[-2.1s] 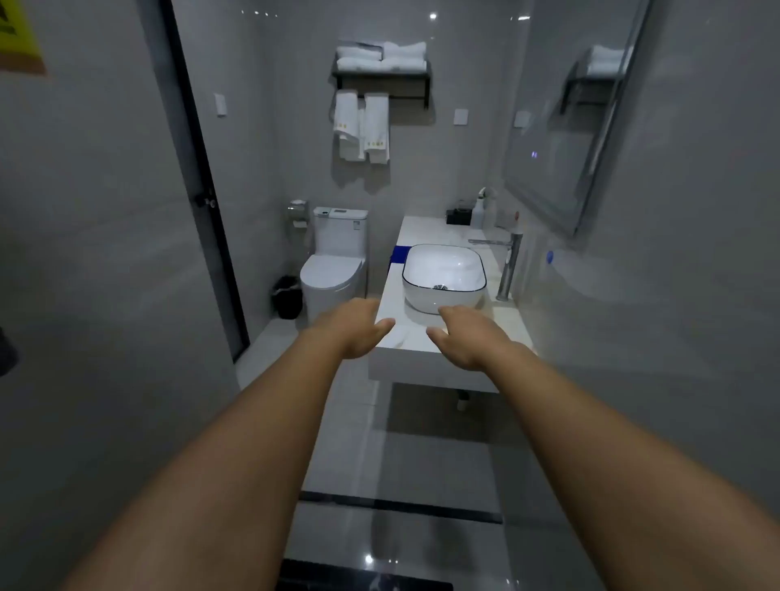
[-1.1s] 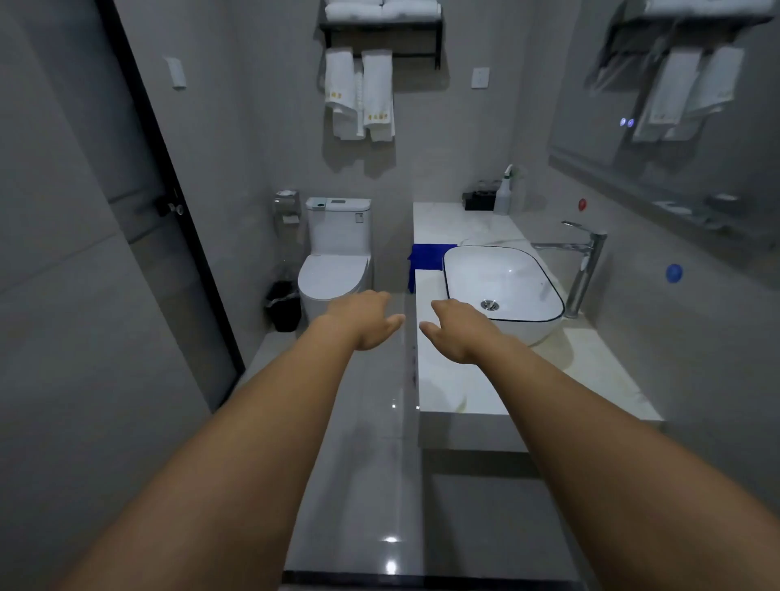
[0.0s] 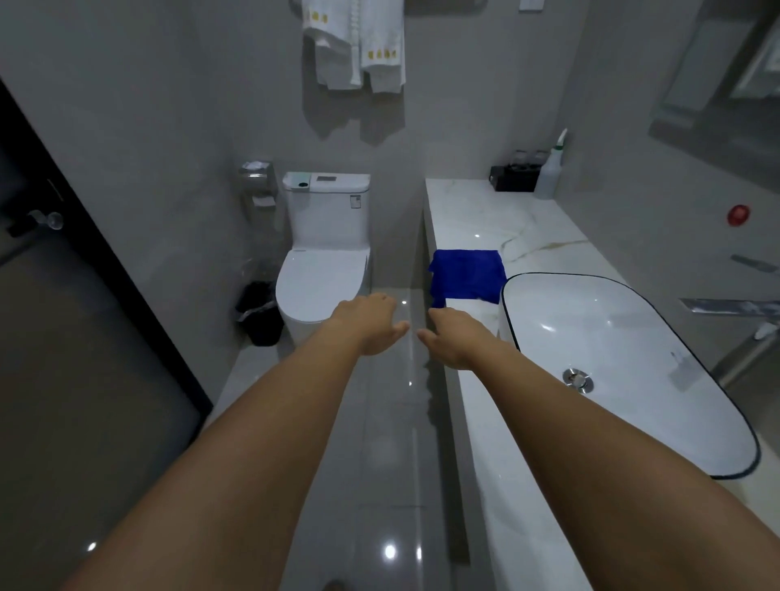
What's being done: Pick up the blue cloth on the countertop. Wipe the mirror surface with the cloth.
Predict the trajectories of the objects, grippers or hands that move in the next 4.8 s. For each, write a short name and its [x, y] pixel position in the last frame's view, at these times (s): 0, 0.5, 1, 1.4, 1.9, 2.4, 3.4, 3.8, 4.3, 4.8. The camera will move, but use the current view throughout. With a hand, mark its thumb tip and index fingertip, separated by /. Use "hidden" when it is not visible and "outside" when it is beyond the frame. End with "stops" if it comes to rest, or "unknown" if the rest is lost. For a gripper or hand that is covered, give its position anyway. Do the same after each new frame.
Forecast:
blue cloth: [467, 275] [467, 275] [467, 275] [467, 275] [467, 275] [468, 273] [471, 219] [504, 135] [544, 69] outside
left hand: [408, 320]/[393, 299] [371, 242]/[367, 230] [415, 222]/[413, 222] [452, 222]/[446, 226] [475, 245]/[473, 243] [480, 259]/[497, 258] [509, 216]/[503, 214] [552, 122]/[547, 124] [594, 17]/[607, 13] outside
right hand: [418, 329]/[429, 319] [387, 253]/[398, 252] [424, 232]/[435, 233] [460, 225]/[472, 225] [486, 254]/[496, 262] [489, 275]/[505, 279] [518, 204]/[532, 204] [521, 144]/[555, 128] [581, 52]/[600, 28] outside

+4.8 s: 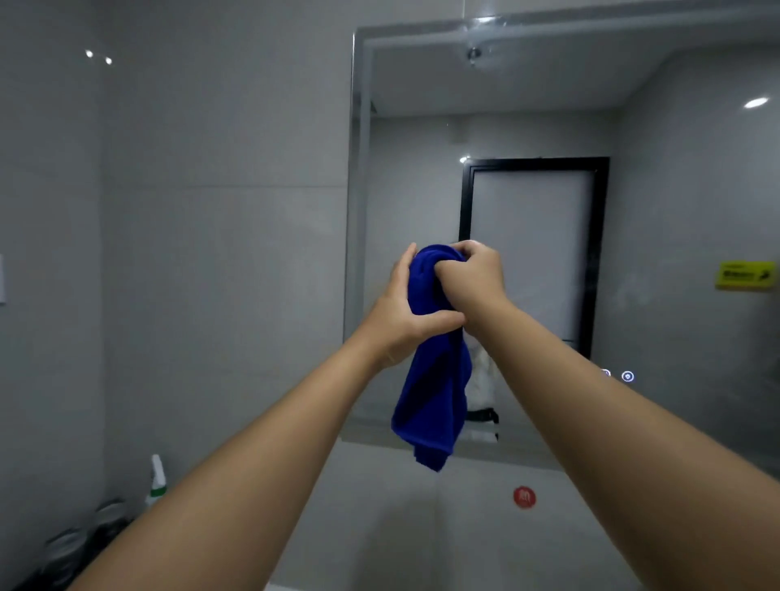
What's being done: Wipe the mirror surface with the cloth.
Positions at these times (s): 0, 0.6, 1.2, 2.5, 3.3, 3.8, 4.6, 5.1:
blue cloth: [435, 353] [374, 174] [391, 131] [385, 111] [382, 238] [405, 178] [386, 260] [382, 337]
left hand: [468, 320]/[419, 241] [387, 140]/[370, 102] [374, 144]/[373, 114] [347, 134]/[330, 101] [346, 249]/[335, 215] [374, 190]/[364, 154] [350, 284]/[334, 246] [346, 368]/[332, 328]
right hand: [443, 273]/[431, 257] [367, 115]/[394, 99] [361, 100]/[372, 61] [346, 89]/[343, 64] [350, 243]/[346, 226] [379, 160]/[380, 138] [356, 261]/[354, 243] [359, 342]/[346, 327]

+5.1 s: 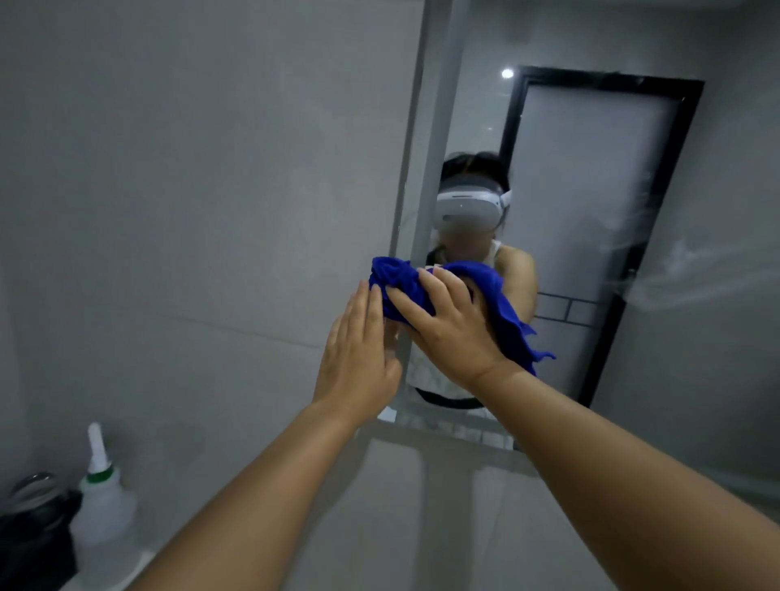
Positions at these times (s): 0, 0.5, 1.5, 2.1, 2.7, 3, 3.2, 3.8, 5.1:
blue cloth: [469, 305] [487, 201] [506, 378] [668, 126] outside outside [776, 57] outside outside
left hand: [391, 347]/[372, 277] [403, 287]/[377, 212] [442, 451]/[414, 373] [577, 176]/[567, 58] outside [693, 22]/outside [701, 73]/outside outside outside
right hand: [413, 305]/[396, 278] [429, 194]/[427, 155] [458, 388]/[433, 373] [595, 120]/[589, 68] outside outside [697, 35]/outside outside outside

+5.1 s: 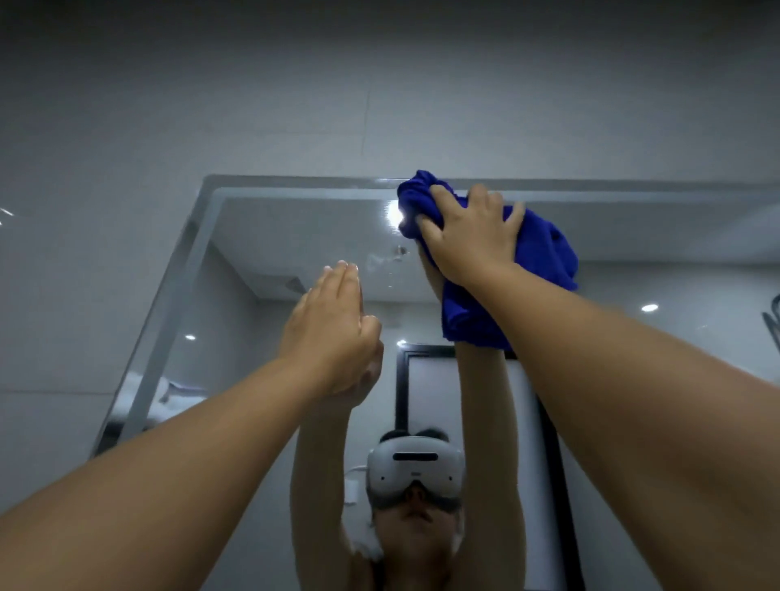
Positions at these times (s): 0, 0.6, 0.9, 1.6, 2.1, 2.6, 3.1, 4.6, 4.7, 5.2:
blue cloth: [494, 256] [537, 313] [533, 411] outside outside outside outside [616, 428] [611, 395] [572, 276]
left hand: [367, 308]/[352, 255] [414, 357]/[399, 289] [409, 437]/[394, 346] outside outside unknown
right hand: [425, 211]/[438, 189] [474, 258]/[488, 228] [443, 369]/[454, 321] outside outside outside outside [549, 420]/[537, 374] [548, 380]/[535, 344] [521, 237]/[518, 198]

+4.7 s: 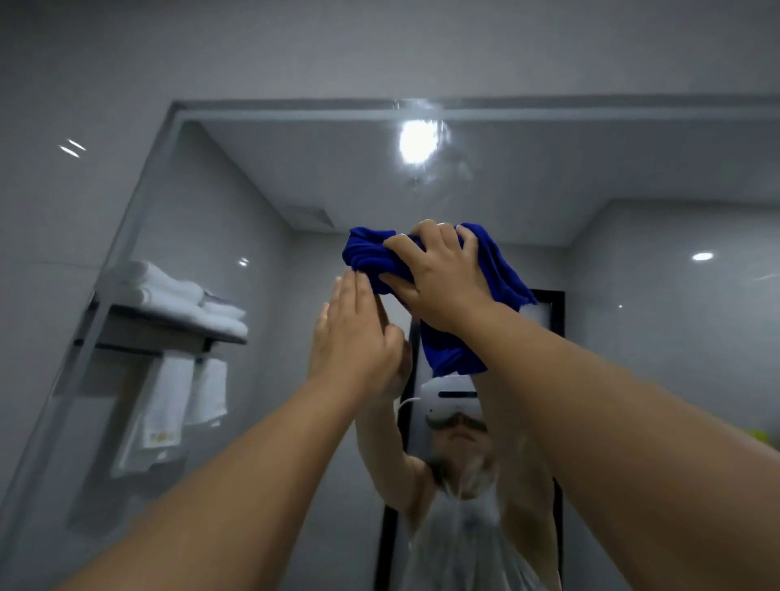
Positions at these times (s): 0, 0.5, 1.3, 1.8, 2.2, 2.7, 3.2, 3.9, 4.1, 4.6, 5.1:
blue cloth: [445, 286] [457, 189] [569, 174] [598, 159] [574, 171] [495, 231] [474, 217] [465, 428] [454, 484] outside outside
left hand: [386, 313]/[358, 256] [419, 202]/[404, 153] [464, 205]/[459, 153] [460, 206]/[457, 159] [459, 202]/[460, 156] [409, 230]/[395, 169] [401, 218]/[396, 176] [379, 457]/[381, 413] [368, 531]/[369, 474] outside outside
right hand: [386, 268]/[391, 243] [404, 151]/[411, 113] [527, 123]/[531, 89] [557, 104]/[557, 108] [517, 127]/[517, 93] [424, 230]/[400, 200] [420, 208]/[407, 178] [404, 424]/[396, 393] [394, 481]/[389, 446] outside outside

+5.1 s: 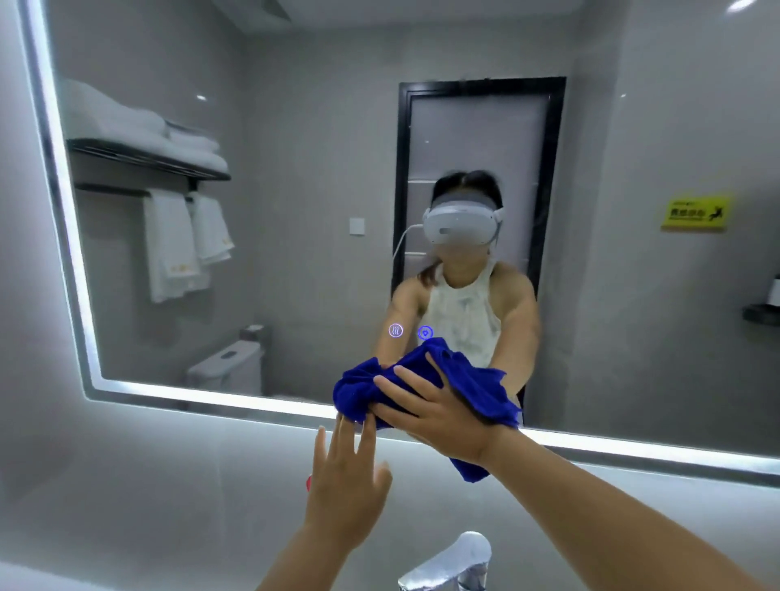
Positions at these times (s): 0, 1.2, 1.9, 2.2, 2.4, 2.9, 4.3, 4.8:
blue cloth: [433, 396] [535, 171] [498, 391] [474, 415] [514, 431] [572, 361] outside outside
left hand: [383, 467]/[367, 415] [476, 201]/[461, 181] [450, 444]/[440, 388] [430, 494]/[411, 432] [473, 497]/[447, 449] [539, 403]/[496, 359] outside outside
right hand: [407, 402]/[375, 391] [483, 175]/[471, 154] [463, 392]/[448, 368] [446, 418]/[425, 400] [489, 437]/[468, 422] [534, 368]/[512, 344] outside outside

